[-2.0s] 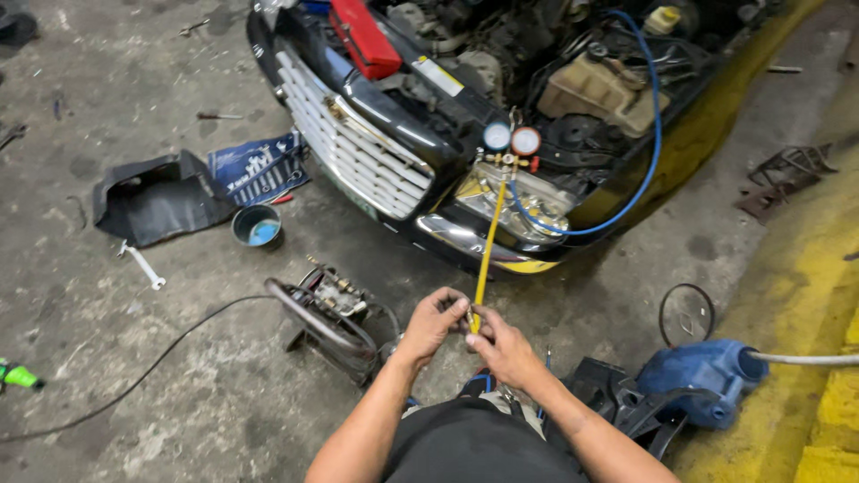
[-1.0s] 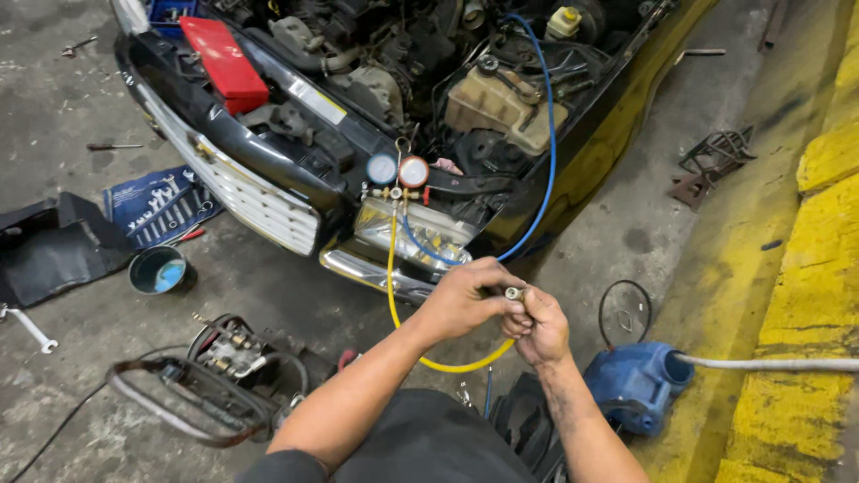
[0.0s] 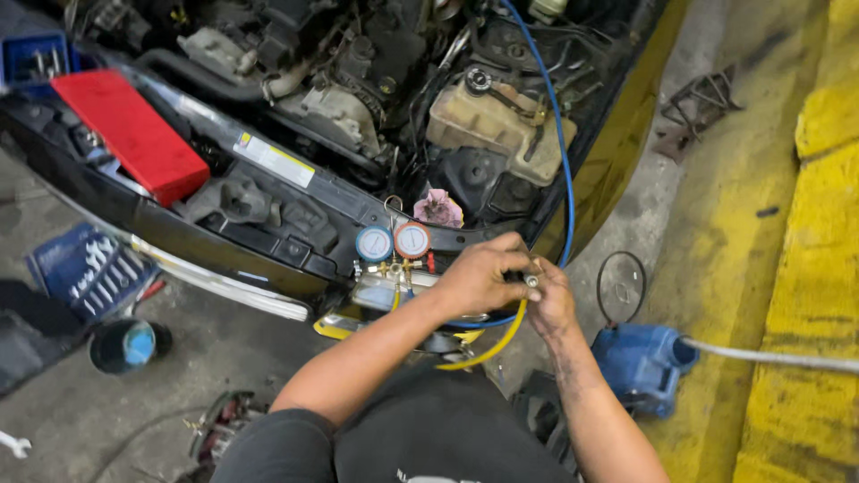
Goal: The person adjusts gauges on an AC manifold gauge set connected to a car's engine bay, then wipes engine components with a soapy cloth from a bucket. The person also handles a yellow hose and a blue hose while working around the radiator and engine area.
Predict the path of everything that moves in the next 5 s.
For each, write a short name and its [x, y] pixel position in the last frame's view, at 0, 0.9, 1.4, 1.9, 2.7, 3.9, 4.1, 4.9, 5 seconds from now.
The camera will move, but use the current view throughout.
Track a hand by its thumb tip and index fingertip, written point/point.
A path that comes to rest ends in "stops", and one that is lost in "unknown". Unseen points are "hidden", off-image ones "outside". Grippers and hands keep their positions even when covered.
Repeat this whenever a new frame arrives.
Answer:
yellow hose: [476, 360] [546, 333] hidden hidden [349, 380] [347, 354] [346, 349] [393, 250] [393, 250]
AC manifold gauge set: [393, 250] [415, 242] [398, 252] [409, 261] [316, 376] [343, 357] [383, 246] [392, 175] hidden
left hand: [536, 300]/[536, 273] [405, 240]/[390, 229] [396, 259]/[377, 251] [354, 304]/[340, 300] outside [303, 394]/[300, 394] [300, 339]/[293, 337] [212, 339]/[213, 353] [204, 338]/[207, 348]
right hand: [529, 270]/[524, 264] [718, 220]/[706, 218] unknown

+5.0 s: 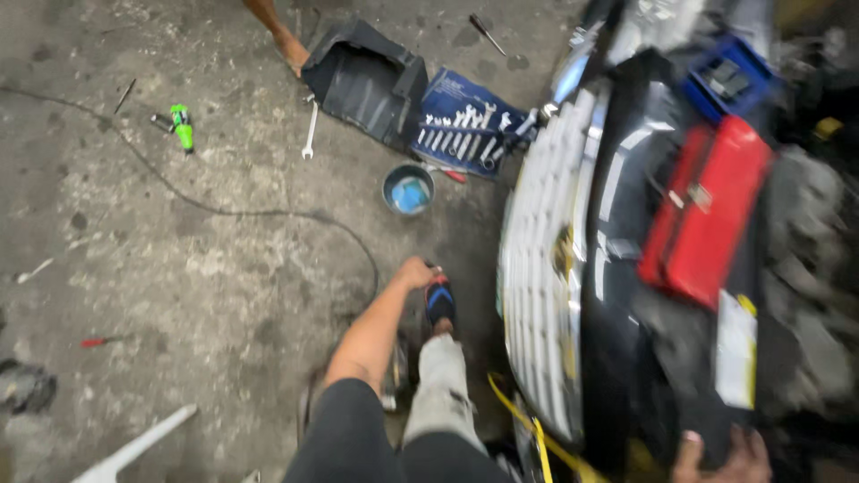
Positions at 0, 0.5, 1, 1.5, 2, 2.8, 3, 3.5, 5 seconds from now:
dark plastic bucket: [408, 189] [397, 183] [429, 199] [481, 204] [582, 337] outside outside outside [705, 404]
soapy blue cloth: [409, 196] [409, 196] [409, 196] [409, 196] [474, 285] [537, 345] [526, 336] [513, 343] [836, 469]
left hand: [443, 268]/[431, 269] [396, 200]/[374, 210] [413, 212]/[405, 222] [455, 186]/[440, 187] [554, 270]/[550, 247] [726, 463]/[729, 423] [725, 453]/[741, 415] [735, 438]/[758, 405] [635, 343]/[638, 315]
right hand: [688, 430]/[725, 427] [606, 279]/[621, 269] unknown

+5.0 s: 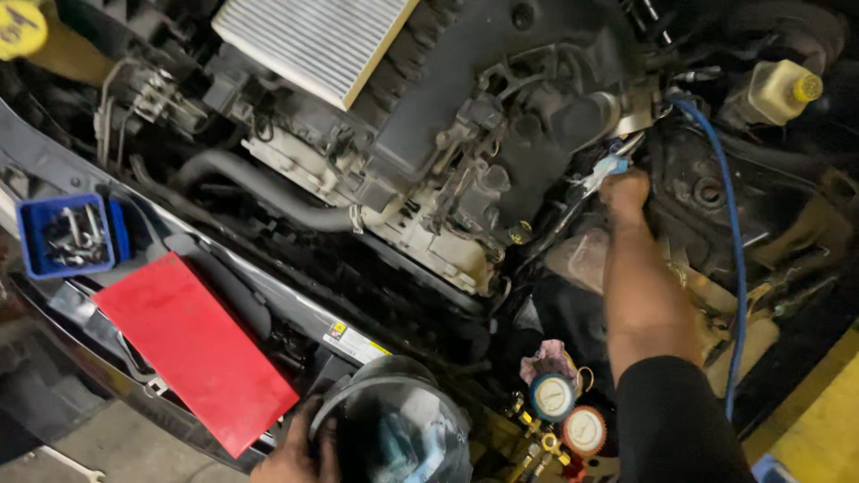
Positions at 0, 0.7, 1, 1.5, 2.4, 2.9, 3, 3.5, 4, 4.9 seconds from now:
dark plastic bucket: [392, 429] [401, 428] [396, 431] [389, 432] [356, 477] outside outside outside [385, 473] outside
soapy blue cloth: [608, 170] [570, 192] [544, 238] [561, 253] [463, 356] [337, 385] [342, 378] [375, 399] [533, 263] hidden
left hand: [331, 425]/[312, 400] [342, 426]/[323, 399] [336, 421]/[319, 395] [330, 415]/[314, 389] outside/[275, 457] outside outside outside outside/[300, 454] outside/[264, 475]
right hand: [601, 183]/[611, 181] [580, 185]/[583, 190] [555, 248]/[561, 242] [567, 265]/[563, 243] [504, 446]/[491, 437] [372, 466]/[358, 419] [375, 439]/[371, 403] [388, 459]/[369, 427] [542, 288]/[534, 271] [503, 290]/[506, 288]

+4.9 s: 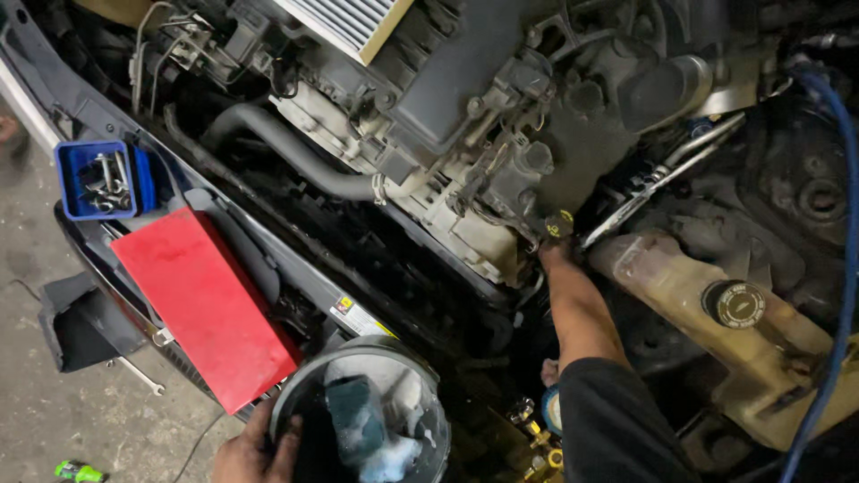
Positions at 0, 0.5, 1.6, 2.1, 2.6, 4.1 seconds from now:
AC manifold gauge set: [548, 427] [548, 427] [548, 427] [548, 427] [548, 427] [567, 426]
dark plastic bucket: [360, 419] [367, 400] [370, 429] [357, 421] [351, 403] [365, 400]
soapy blue cloth: hidden hidden [361, 394] [375, 352] [398, 357] [398, 357]
left hand: [295, 425]/[279, 392] [304, 399]/[286, 365] [304, 430]/[288, 404] [292, 428]/[269, 412] [285, 414]/[261, 401] [297, 411]/[269, 386]
right hand: [549, 246]/[553, 245] [551, 244]/[553, 240] [365, 393]/[370, 349] [388, 330]/[394, 313] [499, 472]/[500, 459] [609, 467]/[617, 403]

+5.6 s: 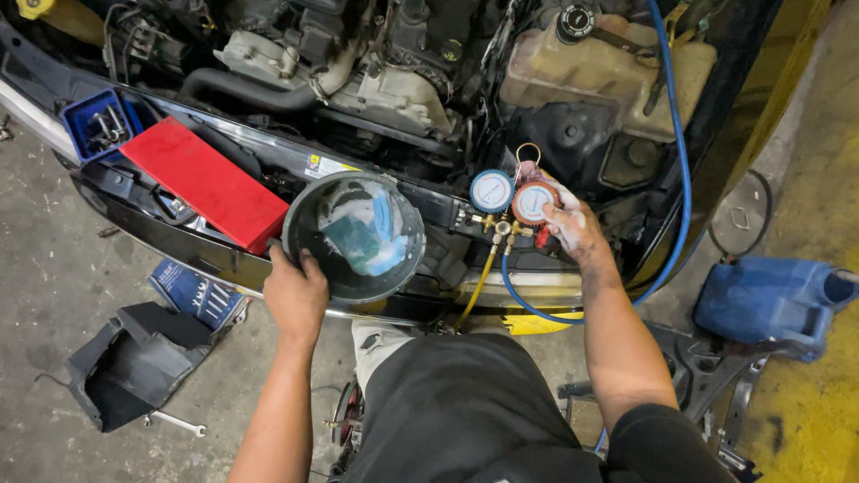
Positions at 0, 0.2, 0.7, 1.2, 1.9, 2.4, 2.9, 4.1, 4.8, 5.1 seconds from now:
dark plastic bucket: [353, 237] [352, 239] [351, 242] [350, 241] [327, 251] [318, 253] stops
left hand: [305, 250]/[281, 244] [306, 249]/[279, 239] [307, 246]/[286, 238] [309, 242]/[293, 235] [310, 239]/[299, 230] [311, 242]/[293, 230] [315, 241]/[295, 230] [314, 242]/[298, 235] stops
right hand: [543, 208]/[538, 180] [541, 207]/[535, 179] [542, 209]/[535, 187] [541, 211]/[534, 189] [534, 210]/[530, 194] [531, 204]/[530, 187] [529, 198]/[527, 182] stops

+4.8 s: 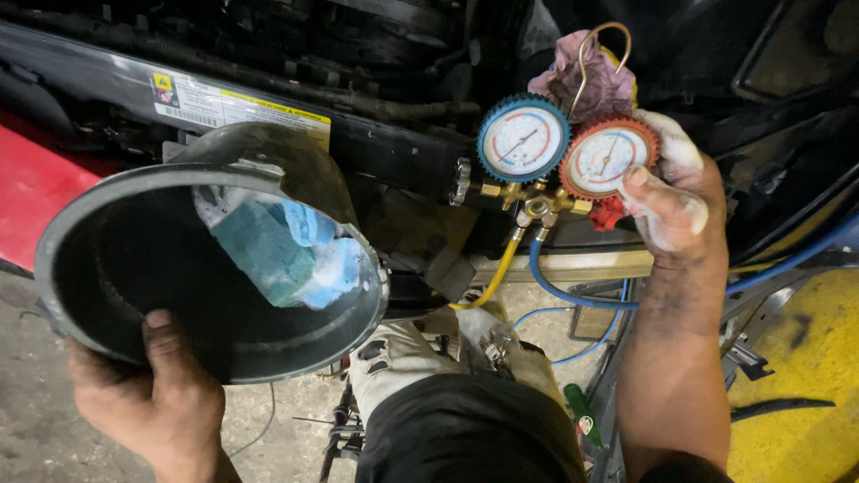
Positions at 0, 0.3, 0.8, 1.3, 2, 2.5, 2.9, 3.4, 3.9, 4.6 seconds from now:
AC manifold gauge set: [557, 166] [559, 168] [559, 169] [558, 173] [568, 218] [526, 236] stops
dark plastic bucket: [215, 262] [218, 260] [217, 258] [217, 263] [294, 233] [303, 199] [321, 194] [350, 227] [365, 240] [383, 219]
soapy blue cloth: [310, 228] [310, 228] [310, 228] [310, 228] [310, 228] [310, 228] [310, 228] [315, 285] [387, 246] hidden
left hand: [159, 318]/[122, 300] [160, 313]/[125, 298] [156, 313]/[125, 307] [157, 318]/[123, 304] [148, 345]/[127, 335] [122, 351]/[95, 346] [134, 366]/[108, 354] [122, 427]/[81, 369] outside [81, 432]/[35, 290]
right hand: [633, 177]/[620, 123] [636, 177]/[622, 119] [636, 180]/[621, 123] [638, 184]/[622, 124] [644, 228]/[635, 165] [678, 221]/[683, 183] [498, 357]/[495, 296] [228, 361]/[221, 281] [339, 255]/[330, 180] [312, 228]/[317, 180]

